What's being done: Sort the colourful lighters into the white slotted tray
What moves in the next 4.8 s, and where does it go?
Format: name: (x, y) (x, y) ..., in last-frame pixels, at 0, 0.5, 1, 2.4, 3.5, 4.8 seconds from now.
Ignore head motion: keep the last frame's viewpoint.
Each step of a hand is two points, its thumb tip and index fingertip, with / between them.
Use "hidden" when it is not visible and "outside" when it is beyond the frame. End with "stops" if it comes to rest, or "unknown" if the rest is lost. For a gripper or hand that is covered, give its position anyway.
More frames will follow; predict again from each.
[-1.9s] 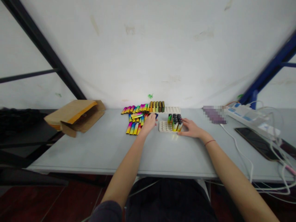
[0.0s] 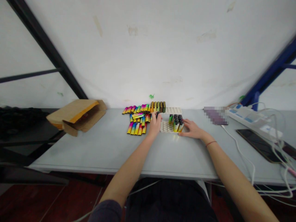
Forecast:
blue and yellow lighter: (156, 116) (170, 121) (169, 120) stops
blue and yellow lighter: hidden hidden hidden (140, 110) (149, 116) (165, 118)
left hand: (161, 112)/(160, 114) (170, 122)/(172, 119) (170, 121)/(172, 119) (140, 111)/(141, 109) (145, 108)/(149, 117) (167, 117)/(168, 116)

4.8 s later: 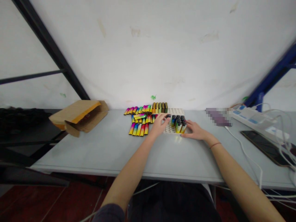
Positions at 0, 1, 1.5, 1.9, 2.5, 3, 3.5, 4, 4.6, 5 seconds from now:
blue and yellow lighter: (167, 118) (173, 122) stops
red and yellow lighter: hidden hidden (143, 116) (149, 111) (158, 119) (156, 118) (156, 119) (157, 118) (160, 120) (170, 122)
left hand: (170, 118)/(171, 117) (161, 116)/(163, 115) (148, 117)/(148, 119) (147, 109)/(151, 112) (157, 109)/(159, 120) (155, 114)/(157, 120) (153, 111)/(157, 120) (156, 113)/(158, 120) (161, 111)/(162, 117) (173, 123)/(173, 119)

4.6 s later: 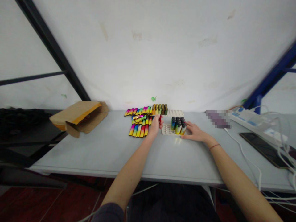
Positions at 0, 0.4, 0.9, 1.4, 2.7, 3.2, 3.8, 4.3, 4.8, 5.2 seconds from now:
red and yellow lighter: (160, 121) (170, 124) (173, 127) (174, 127) (174, 127) (174, 127) (174, 127) (174, 127) hidden hidden
green and yellow lighter: hidden (140, 118) (140, 118) (140, 118) (157, 119) (157, 119) (155, 119) (165, 118) (173, 126) (174, 128)
left hand: (161, 113)/(162, 119) (173, 124)/(173, 121) (174, 128)/(175, 124) (143, 117)/(145, 114) (157, 112)/(157, 119) (153, 112)/(157, 119) (153, 112)/(156, 120) (168, 117)/(167, 117) (176, 129)/(176, 126) (176, 128)/(174, 125)

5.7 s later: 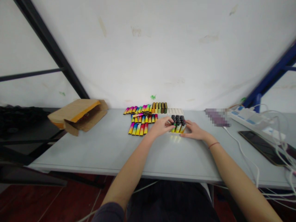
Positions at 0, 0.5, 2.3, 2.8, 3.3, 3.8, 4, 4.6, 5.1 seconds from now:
purple and yellow lighter: (136, 115) (136, 115) (157, 117) (154, 117) (154, 117) (160, 119) (164, 117) (168, 120) (168, 120)
left hand: (174, 127)/(173, 124) (138, 115)/(139, 111) (155, 108)/(156, 119) (150, 110)/(154, 118) (152, 111)/(154, 119) (157, 109)/(160, 115) (166, 115)/(167, 114) (167, 120)/(170, 116) (146, 123)/(147, 121)

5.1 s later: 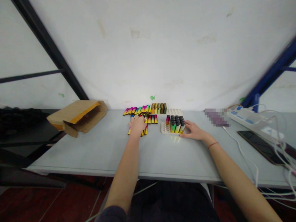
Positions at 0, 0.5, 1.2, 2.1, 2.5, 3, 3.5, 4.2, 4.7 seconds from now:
red and yellow lighter: (146, 130) (152, 131) (156, 123) (153, 117) (153, 116) (155, 118) (157, 115) (167, 121) (168, 122)
left hand: (146, 124)/(146, 121) (155, 129)/(151, 131) (159, 126)/(156, 128) (149, 112)/(154, 120) (148, 108)/(154, 117) (151, 111)/(155, 119) (161, 111)/(160, 117) (168, 121)/(170, 118) (168, 121)/(170, 118)

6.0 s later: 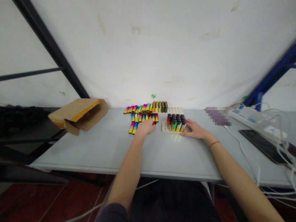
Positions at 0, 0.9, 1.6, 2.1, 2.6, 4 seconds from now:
red and yellow lighter: (153, 123) (162, 118) (161, 119) (161, 117) (168, 120) (169, 124)
left hand: (154, 126)/(154, 126) (160, 112)/(162, 121) (158, 113)/(162, 121) (160, 111)/(163, 118) (168, 119)/(168, 115) (141, 125)/(136, 126)

